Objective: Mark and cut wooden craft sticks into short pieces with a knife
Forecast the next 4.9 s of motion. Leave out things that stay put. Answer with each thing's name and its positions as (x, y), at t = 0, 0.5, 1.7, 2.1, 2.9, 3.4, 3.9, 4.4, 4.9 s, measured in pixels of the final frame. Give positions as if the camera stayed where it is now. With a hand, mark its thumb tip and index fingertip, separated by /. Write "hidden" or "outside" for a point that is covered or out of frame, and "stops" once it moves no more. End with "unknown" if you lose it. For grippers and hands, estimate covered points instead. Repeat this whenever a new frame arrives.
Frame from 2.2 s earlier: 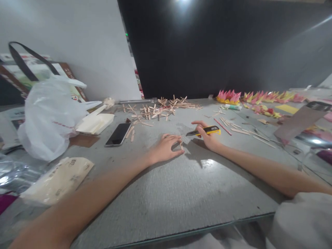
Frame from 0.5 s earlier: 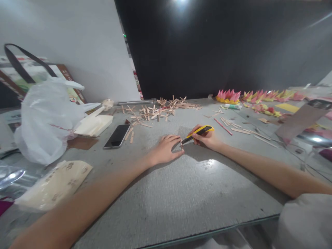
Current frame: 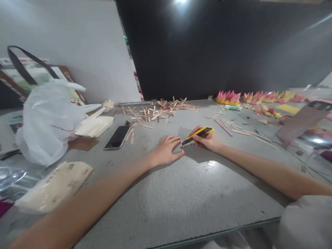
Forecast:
yellow and black utility knife: (200, 134) (199, 134) (199, 134) (198, 134) (199, 135) (200, 139) (201, 139) (201, 140) (201, 144)
right hand: (193, 136)/(192, 136) (193, 137)/(191, 136) (192, 135)/(192, 136) (192, 136)/(192, 136) (192, 136)/(192, 137) (191, 138)/(194, 141) (192, 138)/(193, 142) (192, 138)/(194, 142) (189, 149)/(192, 146)

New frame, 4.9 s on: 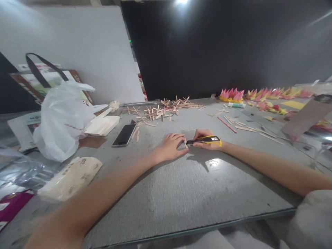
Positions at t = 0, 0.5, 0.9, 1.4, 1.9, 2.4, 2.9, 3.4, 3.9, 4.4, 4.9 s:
yellow and black utility knife: (205, 140) (206, 137) (205, 137) (205, 138) (206, 137) (205, 137) (204, 133) (206, 124) stops
right hand: (193, 144)/(196, 142) (194, 139)/(193, 140) (193, 139)/(194, 141) (193, 140)/(195, 142) (193, 140)/(195, 142) (193, 139)/(194, 142) (194, 135)/(196, 133) (200, 120)/(202, 126) (201, 120)/(203, 122) (205, 117)/(206, 121) (203, 117)/(206, 123)

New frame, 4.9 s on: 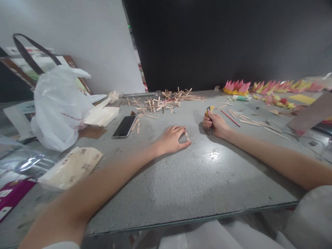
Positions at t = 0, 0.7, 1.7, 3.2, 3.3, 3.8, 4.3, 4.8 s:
yellow and black utility knife: (211, 118) (207, 116) (205, 131) (205, 132) (204, 133) (205, 133) (206, 130) (207, 129)
right hand: (206, 109)/(209, 115) (205, 112)/(205, 114) (190, 133)/(192, 135) (190, 134)/(192, 135) (190, 134)/(192, 135) (190, 135)/(193, 136) (190, 136)/(193, 136) (191, 133)/(194, 134)

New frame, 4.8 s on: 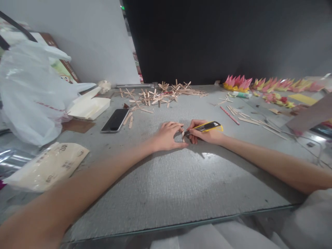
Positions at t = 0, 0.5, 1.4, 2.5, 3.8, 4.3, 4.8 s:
yellow and black utility knife: (205, 127) (204, 129) (204, 123) (201, 122) (207, 119) stops
right hand: (188, 131)/(191, 132) (186, 134)/(190, 134) (188, 127)/(192, 126) (187, 129)/(185, 131) (207, 103)/(204, 116) (204, 107)/(204, 116) (203, 107)/(203, 117)

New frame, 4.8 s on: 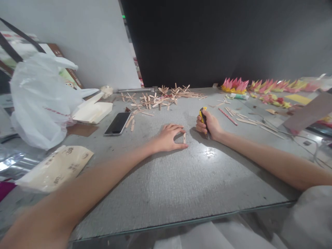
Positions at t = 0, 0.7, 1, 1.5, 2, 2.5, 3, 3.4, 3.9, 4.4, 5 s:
yellow and black utility knife: (204, 119) (200, 119) (198, 120) (196, 119) (196, 119) (196, 119) (196, 119) (196, 120) (196, 121) (193, 120) (191, 122)
right hand: (201, 109)/(202, 118) (200, 110)/(197, 118) (200, 110)/(196, 117) (193, 117)/(195, 116) (193, 118)/(194, 117) (194, 118)/(194, 116) (194, 118)/(193, 116) (193, 119)/(194, 118) (192, 121)/(193, 122) (188, 126)/(188, 123) (189, 130)/(188, 133)

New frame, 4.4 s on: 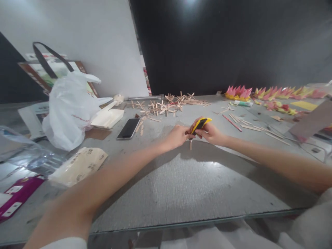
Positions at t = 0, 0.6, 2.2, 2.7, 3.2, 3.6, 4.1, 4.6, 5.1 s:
short wooden craft stick: (191, 145) (191, 144) (191, 144) (190, 144) (190, 143) (191, 144) (190, 145) (190, 144) (189, 132)
left hand: (194, 137)/(193, 139) (193, 136)/(193, 138) (193, 136)/(190, 138) (191, 135)/(190, 137) (191, 135)/(190, 138) (192, 136)/(192, 139) (192, 136)/(192, 138) (191, 136)/(190, 139) (184, 123)/(187, 119)
right hand: (194, 130)/(194, 128) (194, 134)/(194, 138) unknown

